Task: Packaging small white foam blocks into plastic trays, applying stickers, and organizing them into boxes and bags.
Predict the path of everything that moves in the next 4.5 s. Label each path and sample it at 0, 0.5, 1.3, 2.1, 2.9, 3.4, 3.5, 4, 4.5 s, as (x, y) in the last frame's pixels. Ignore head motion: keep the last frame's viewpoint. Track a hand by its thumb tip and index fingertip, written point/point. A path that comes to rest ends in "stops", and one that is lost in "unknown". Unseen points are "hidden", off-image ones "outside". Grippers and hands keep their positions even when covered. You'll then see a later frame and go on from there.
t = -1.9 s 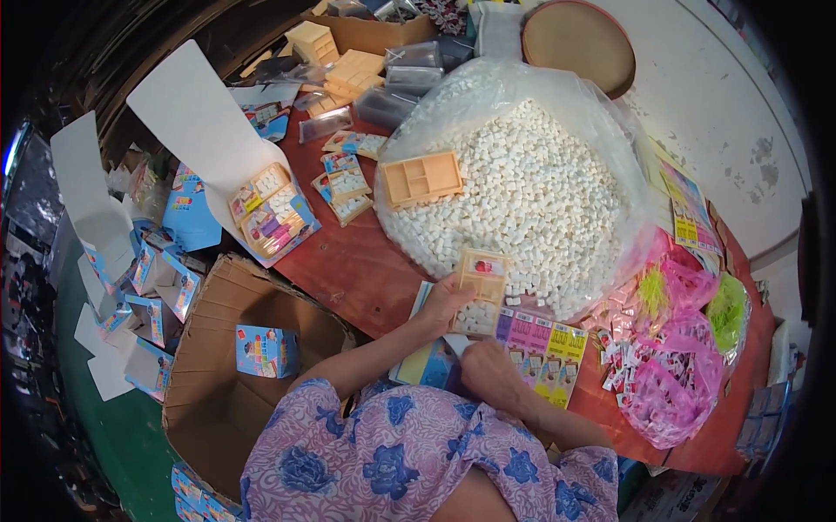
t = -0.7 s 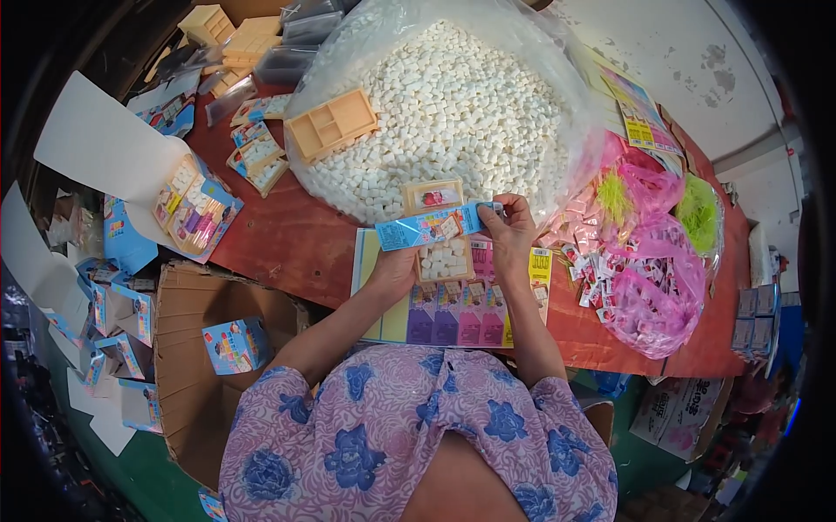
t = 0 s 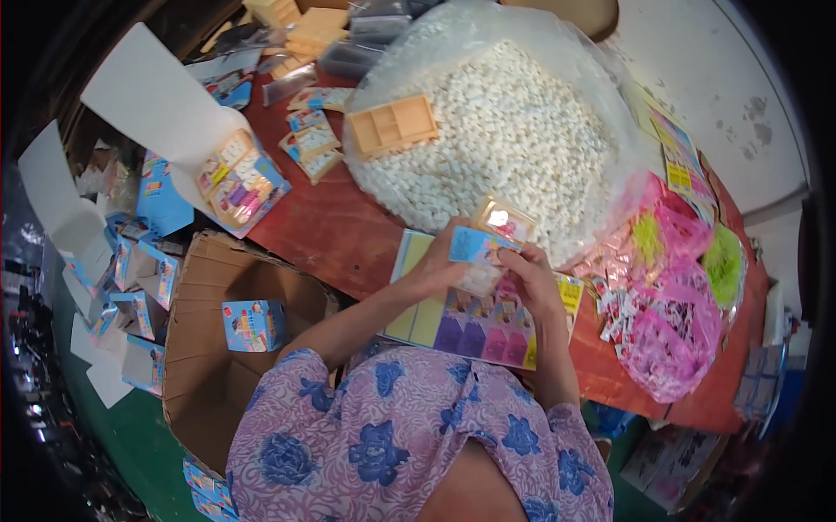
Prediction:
filled beige tray with blue label: (489, 248) (506, 241) (494, 278) (298, 108) (279, 132) stops
blue sticker strip: (481, 247) (502, 237) (468, 263) (298, 114) (278, 130) stops
left hand: (489, 258)/(492, 242) (483, 250)/(476, 223) (457, 287)/(464, 276) (301, 123)/(274, 110) (446, 270)/(451, 256) (539, 139)/(540, 131) (538, 127)/(537, 117) (517, 158)/(517, 153) (490, 158)/(500, 140)
right hand: (504, 256)/(497, 253) (510, 251)/(504, 245) (477, 301)/(475, 278) (456, 257)/(449, 240) (471, 291)/(469, 272) (564, 138)/(568, 125) (563, 137)/(567, 127) (531, 159)/(534, 149) (561, 116)/(565, 113)

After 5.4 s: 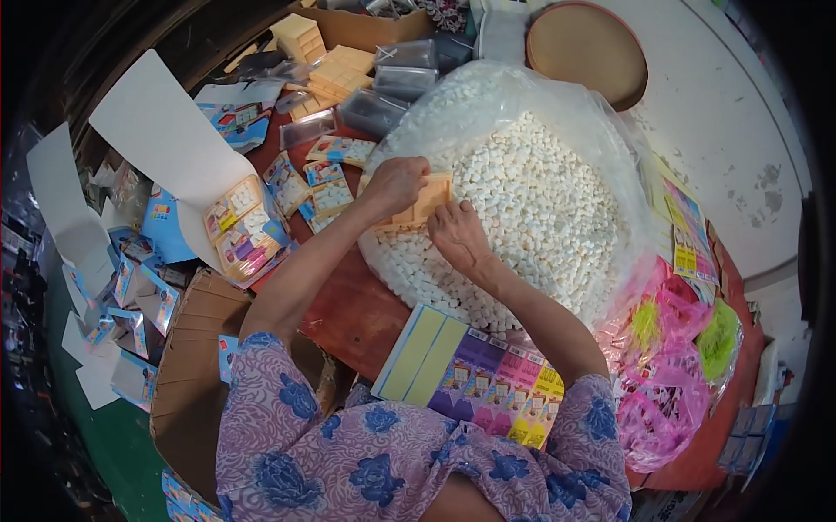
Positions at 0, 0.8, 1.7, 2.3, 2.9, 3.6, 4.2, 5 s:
beige compartment tray: (413, 200) (434, 196) (493, 217) (496, 203) (499, 222) (493, 232) (508, 256) (513, 278)
handful of white foam blocks: hidden hidden (542, 233) (522, 232) (502, 232) (497, 240) (503, 268) (505, 293)
left hand: (428, 181)/(424, 175) (410, 182)/(404, 171) (487, 210)/(479, 195) (490, 199)/(506, 201) (481, 201)/(492, 199) (477, 210)/(487, 207) (492, 233)/(500, 229) (506, 261)/(509, 248)
right hand: (442, 229)/(442, 228) (442, 233)/(444, 229) (534, 242)/(541, 229) (490, 208)/(524, 183) (582, 357)/(592, 353) (603, 365)/(607, 359) (599, 360)/(603, 357) (625, 342)/(623, 348)

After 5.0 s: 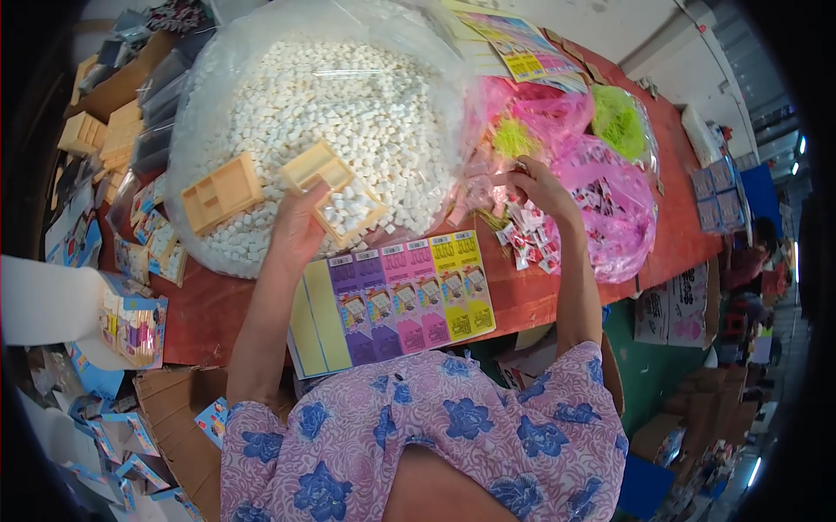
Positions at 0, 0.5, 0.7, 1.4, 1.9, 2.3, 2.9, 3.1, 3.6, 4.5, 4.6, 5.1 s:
beige compartment tray: (333, 193) (349, 202) (351, 204) (384, 219) (366, 212) (349, 211) (343, 198) (360, 214) (356, 218) (350, 219) (350, 218) (353, 229)
small red and white sachet: hidden hidden hidden (373, 177) (348, 182) (333, 181) (323, 171) (350, 181) (340, 188) (335, 187) (335, 187) (337, 197)
clear plastic lid: hidden hidden hidden hidden hidden hidden (365, 138) (379, 146) (373, 148) (343, 209) (348, 216) (353, 229)
handful of white foam blocks: (349, 210) (363, 224) (364, 227) (395, 244) (378, 236) (361, 233) (361, 217) (368, 238) (367, 241) (360, 242) (359, 241) (366, 253)
left hand: (325, 182)/(328, 168) (354, 198)/(355, 175) (353, 199)/(355, 176) (388, 212)/(392, 189) (367, 205)/(372, 182) (346, 204)/(351, 184) (295, 176)/(340, 164) (308, 181)/(359, 174) (328, 193)/(355, 186) (342, 205)/(341, 190) (343, 205)/(341, 191) (343, 222)/(345, 204)
right hand: (511, 177)/(514, 183) (475, 158)/(475, 156) (510, 180)/(512, 183) (382, 182)/(387, 173) (367, 184)/(361, 178) (370, 109)/(368, 106) (384, 147)/(385, 149) (381, 178)/(385, 183) (376, 180)/(380, 184) (373, 207)/(370, 201) (373, 213)/(371, 197) (370, 219)/(363, 218)

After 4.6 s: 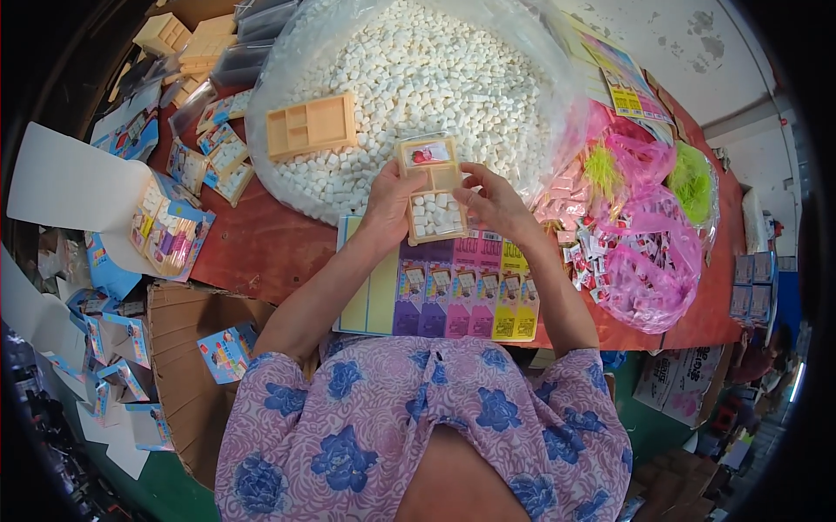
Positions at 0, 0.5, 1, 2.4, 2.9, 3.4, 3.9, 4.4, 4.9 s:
beige compartment tray: (432, 189) (433, 200) (371, 232) (367, 233) (365, 233) (364, 236) (356, 234) (386, 214) (383, 216)
purple sticker strip: (410, 283) (410, 283) (410, 283) (410, 283) (410, 283) (410, 283) (414, 283) (412, 293) (527, 297)
small red and white sachet: (427, 154) (427, 165) (379, 208) (375, 205) (373, 206) (369, 206) (360, 207) (378, 182) (376, 187)
clear plastic lid: (431, 187) (433, 200) (371, 232) (367, 233) (365, 233) (364, 236) (356, 234) (386, 214) (383, 216)
handful of white foam blocks: (435, 214) (438, 228) (361, 260) (360, 259) (357, 259) (357, 261) (351, 261) (392, 242) (389, 240)
left hand: (431, 175)/(431, 160) (427, 190)/(432, 174) (370, 226)/(378, 215) (367, 227)/(377, 217) (365, 228)/(376, 215) (363, 228)/(372, 219) (356, 229)/(364, 216) (378, 209)/(384, 196) (377, 210)/(380, 195)
right hand: (459, 191)/(458, 175) (453, 197)/(444, 193) (432, 247)/(434, 228) (430, 267)/(421, 233) (426, 273)/(425, 234) (433, 270)/(432, 233) (436, 268)/(437, 261) (436, 291)/(434, 286) (560, 288)/(573, 260)

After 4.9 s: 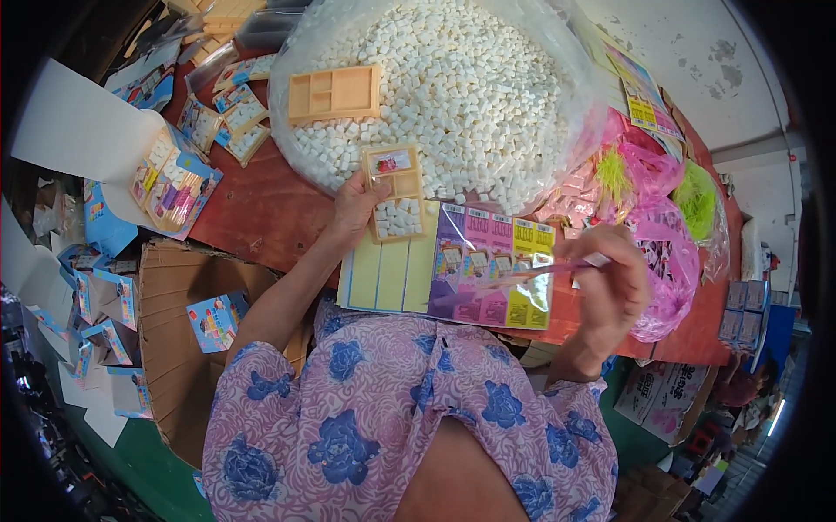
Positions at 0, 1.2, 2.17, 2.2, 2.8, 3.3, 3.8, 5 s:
beige compartment tray: (395, 193) (433, 188) (455, 172) (456, 172) (458, 148) (455, 162) (402, 138) (187, 85)
purple sticker strip: (549, 270) (429, 186) (445, 165) (445, 164) (441, 152) (440, 179) (399, 157) (196, 76)
small red and white sachet: (391, 163) (423, 154) (468, 140) (468, 140) (450, 127) (450, 164) (400, 139) (181, 63)
clear plastic lid: (395, 193) (433, 188) (455, 172) (456, 172) (458, 148) (455, 162) (402, 138) (187, 85)
handful of white foam blocks: (398, 218) (438, 221) (434, 204) (434, 205) (444, 183) hidden hidden (205, 99)
left hand: (390, 186)/(394, 172) (417, 176)/(421, 160) (427, 176)/(414, 154) (427, 174)/(416, 155) (420, 162)/(427, 152) (421, 186)/(427, 172) (394, 166)/(400, 146) (198, 72)/(192, 68)
right hand: (575, 270)/(590, 244) (466, 182)/(514, 130) (464, 172)/(493, 139) (465, 171)/(494, 137) (458, 157)/(465, 139) (454, 189)/(452, 165) (416, 165)/(412, 142) (490, 131)/(483, 115)

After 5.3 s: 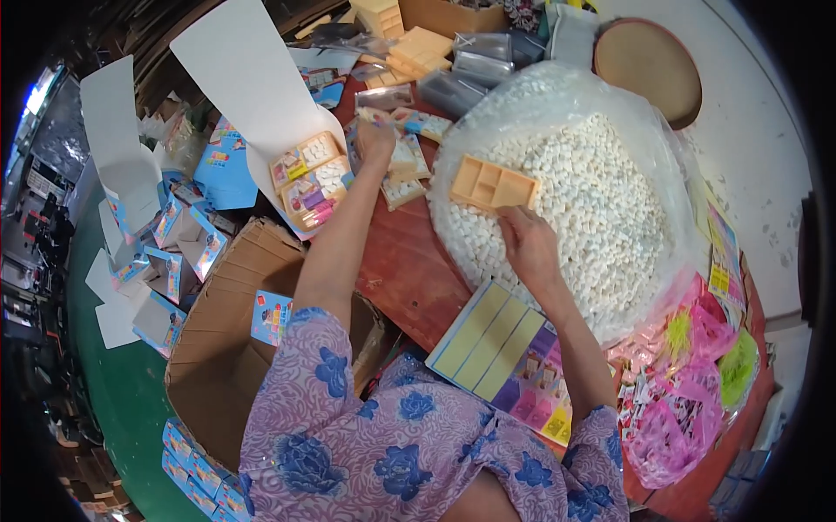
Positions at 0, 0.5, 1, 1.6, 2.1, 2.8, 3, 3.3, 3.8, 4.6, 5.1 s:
filled beige tray with blue label: (361, 145) (361, 145) (354, 143) (363, 145) (356, 149) (376, 149) (357, 141) (364, 121) (338, 106) (377, 123) (392, 112)
blue sticker strip: hidden hidden (355, 144) (364, 147) (358, 151) (376, 157) (358, 143) hidden hidden hidden hidden
beige compartment tray: (392, 141) (379, 130) (379, 130) (379, 130) (379, 130) (379, 130) (379, 130) (379, 130) (398, 126) (392, 112) (405, 115)
purple sticker strip: (385, 128) (387, 176) (387, 176) (387, 176) (387, 176) (387, 176) (387, 176) (387, 176) (410, 144) (394, 116) (408, 122)
filled beige tray with blue label: (422, 124) (422, 124) (413, 125) (409, 139) (422, 148) (415, 149) (413, 115) (369, 151) (359, 127) (390, 161) (402, 162)
small red and white sachet: (372, 99) (371, 131) (371, 131) (371, 131) (371, 131) (371, 131) (371, 131) hidden hidden (399, 103) (413, 106)
clear plastic lid: (392, 141) (379, 130) (379, 130) (379, 130) (379, 130) (379, 130) (379, 130) (379, 130) (398, 126) (392, 112) (405, 115)
handful of white foam blocks: (402, 157) (401, 147) (401, 147) (401, 147) (401, 147) (401, 147) (401, 147) (406, 154) (414, 164) (393, 135) (409, 142)
left hand: (386, 125)/(373, 125) (391, 181)/(382, 158) (365, 149)/(340, 154) (370, 154)/(367, 158) (370, 165)/(368, 163) (377, 164)/(374, 168) (365, 154)/(364, 154) (374, 137)/(374, 133) (362, 116)/(358, 109) (387, 118)/(397, 129) (404, 110)/(409, 127)
right hand: (508, 222)/(508, 216) (430, 159)/(428, 147) (434, 121)/(435, 110) (417, 144)/(431, 142) (425, 142)/(435, 146) (410, 147)/(413, 147) (417, 123)/(420, 127) (394, 152)/(396, 148) (428, 154)/(424, 151) (415, 121)/(422, 128) (425, 123)/(439, 131)

